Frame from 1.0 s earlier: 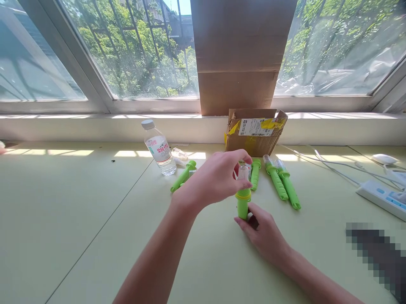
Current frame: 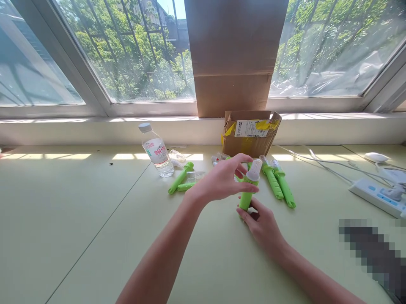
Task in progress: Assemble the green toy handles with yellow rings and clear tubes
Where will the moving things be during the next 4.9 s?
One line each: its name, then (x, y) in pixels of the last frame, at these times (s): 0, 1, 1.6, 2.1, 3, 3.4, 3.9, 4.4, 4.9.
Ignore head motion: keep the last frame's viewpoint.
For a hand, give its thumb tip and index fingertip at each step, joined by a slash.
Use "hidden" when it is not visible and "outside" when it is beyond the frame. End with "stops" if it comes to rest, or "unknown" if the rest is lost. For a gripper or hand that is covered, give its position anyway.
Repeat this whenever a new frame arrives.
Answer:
green toy handle with white insert and yellow ring: (249, 190) (249, 189) (248, 189) (247, 190) (242, 190) (238, 191) (236, 193) (242, 193) (237, 193)
clear plastic tube: hidden (235, 181) (236, 181) (235, 177) (221, 153) (222, 145) (230, 166) (218, 171) (214, 174)
left hand: (260, 190)/(256, 166) (239, 189)/(234, 176) (238, 187)/(236, 182) (239, 180)/(239, 176) (213, 138)/(219, 154) (211, 128)/(221, 144) (238, 156)/(234, 158) (222, 164)/(215, 168) (218, 170)/(214, 171)
right hand: (239, 210)/(242, 212) (239, 210)/(242, 213) (240, 211)/(242, 214) (239, 211)/(241, 213) (238, 212)/(242, 217) (237, 214)/(238, 214) (238, 214)/(236, 210) (249, 205)/(250, 191) (253, 203)/(246, 198)

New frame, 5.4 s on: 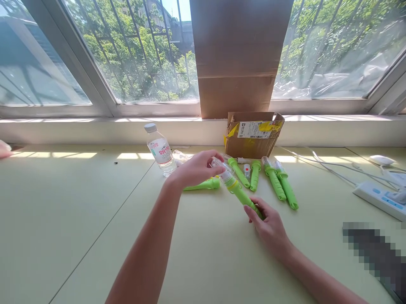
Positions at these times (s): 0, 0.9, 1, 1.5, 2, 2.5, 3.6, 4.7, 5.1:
green toy handle with white insert and yellow ring: (242, 195) (242, 195) (243, 194) (246, 197) (246, 197) (247, 195) (241, 179) (239, 195) (234, 192)
clear plastic tube: (221, 170) (227, 172) (228, 172) (231, 174) (231, 174) (234, 171) (230, 145) (258, 188) (254, 186)
left hand: (226, 168)/(225, 165) (233, 169)/(233, 165) (234, 170)/(233, 166) (235, 172)/(235, 168) (236, 172)/(235, 170) (242, 169)/(239, 165) (250, 166)/(247, 170) (243, 208)/(234, 204) (233, 197)/(232, 198)
right hand: (247, 207)/(246, 207) (248, 206)/(246, 209) (250, 205)/(246, 209) (248, 207)/(249, 201) (247, 208)/(248, 204) (249, 206)/(248, 201) (252, 210)/(255, 194) (254, 186)/(245, 189) (258, 184)/(251, 188)

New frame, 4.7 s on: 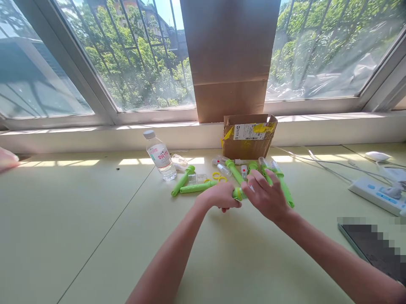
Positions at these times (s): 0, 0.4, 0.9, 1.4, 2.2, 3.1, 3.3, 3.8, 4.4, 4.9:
green toy handle with white insert and yellow ring: (235, 195) (231, 193) (228, 194) (229, 191) (228, 196) (228, 195) (227, 196) (230, 199) (225, 199) (228, 203)
left hand: (239, 208)/(230, 205) (230, 197)/(229, 199) (232, 207)/(226, 206) (226, 197)/(225, 199) (226, 205)/(223, 207) (226, 202)/(224, 205) (220, 199)/(221, 200) (236, 212)/(225, 212) (220, 204)/(219, 207) (216, 204)/(218, 206)
right hand: (249, 186)/(240, 189) (253, 184)/(247, 188) (249, 180)/(246, 185) (250, 178)/(246, 182) (247, 180)/(243, 186) (250, 180)/(245, 186) (251, 190)/(244, 192) (243, 179)/(242, 184) (243, 187)/(240, 190) (247, 196)/(243, 199)

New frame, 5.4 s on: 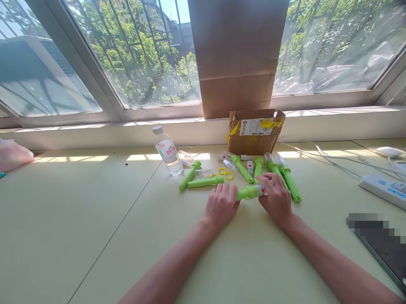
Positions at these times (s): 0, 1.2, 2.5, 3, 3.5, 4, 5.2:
green toy handle with white insert and yellow ring: (242, 194) (266, 175) (266, 177) (264, 178) (263, 178) (262, 177) (269, 182)
clear plastic tube: (264, 189) (274, 152) (265, 159) (263, 161) (260, 164) (260, 163) (266, 164)
left hand: (237, 198)/(234, 192) (255, 216)/(260, 199) (247, 208)/(252, 194) (246, 208)/(251, 195) (246, 208)/(251, 195) (245, 208)/(250, 195) (227, 206)/(231, 210)
right hand: (266, 188)/(258, 180) (263, 187)/(260, 169) (263, 185)/(263, 166) (261, 185)/(259, 169) (262, 185)/(260, 173) (259, 184)/(255, 179) (252, 206)/(249, 210)

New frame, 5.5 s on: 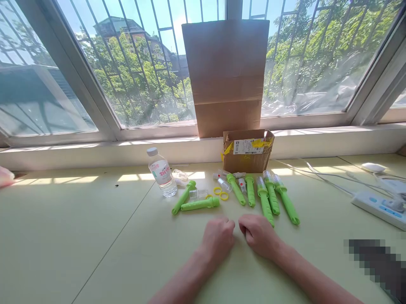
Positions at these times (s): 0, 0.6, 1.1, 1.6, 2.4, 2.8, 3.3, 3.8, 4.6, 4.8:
green toy handle: (200, 203) (200, 203) (200, 203) (200, 203) (200, 203) (202, 205) (204, 211) (230, 216) (234, 213) (235, 214)
left hand: (224, 232)/(229, 236) (225, 232)/(229, 236) (224, 232)/(229, 235) (224, 231)/(229, 235) (223, 215)/(221, 198) (224, 215)/(221, 199) (223, 214)/(223, 203) (239, 224)/(237, 208) (212, 204)/(214, 198) (211, 202)/(213, 198)
right hand: (251, 230)/(247, 235) (251, 230)/(247, 236) (251, 230)/(246, 236) (251, 230)/(248, 235) (251, 230)/(248, 235) (251, 230)/(249, 235) (252, 230)/(248, 235) (248, 225)/(240, 222) (247, 224)/(247, 226) (246, 224)/(248, 227)

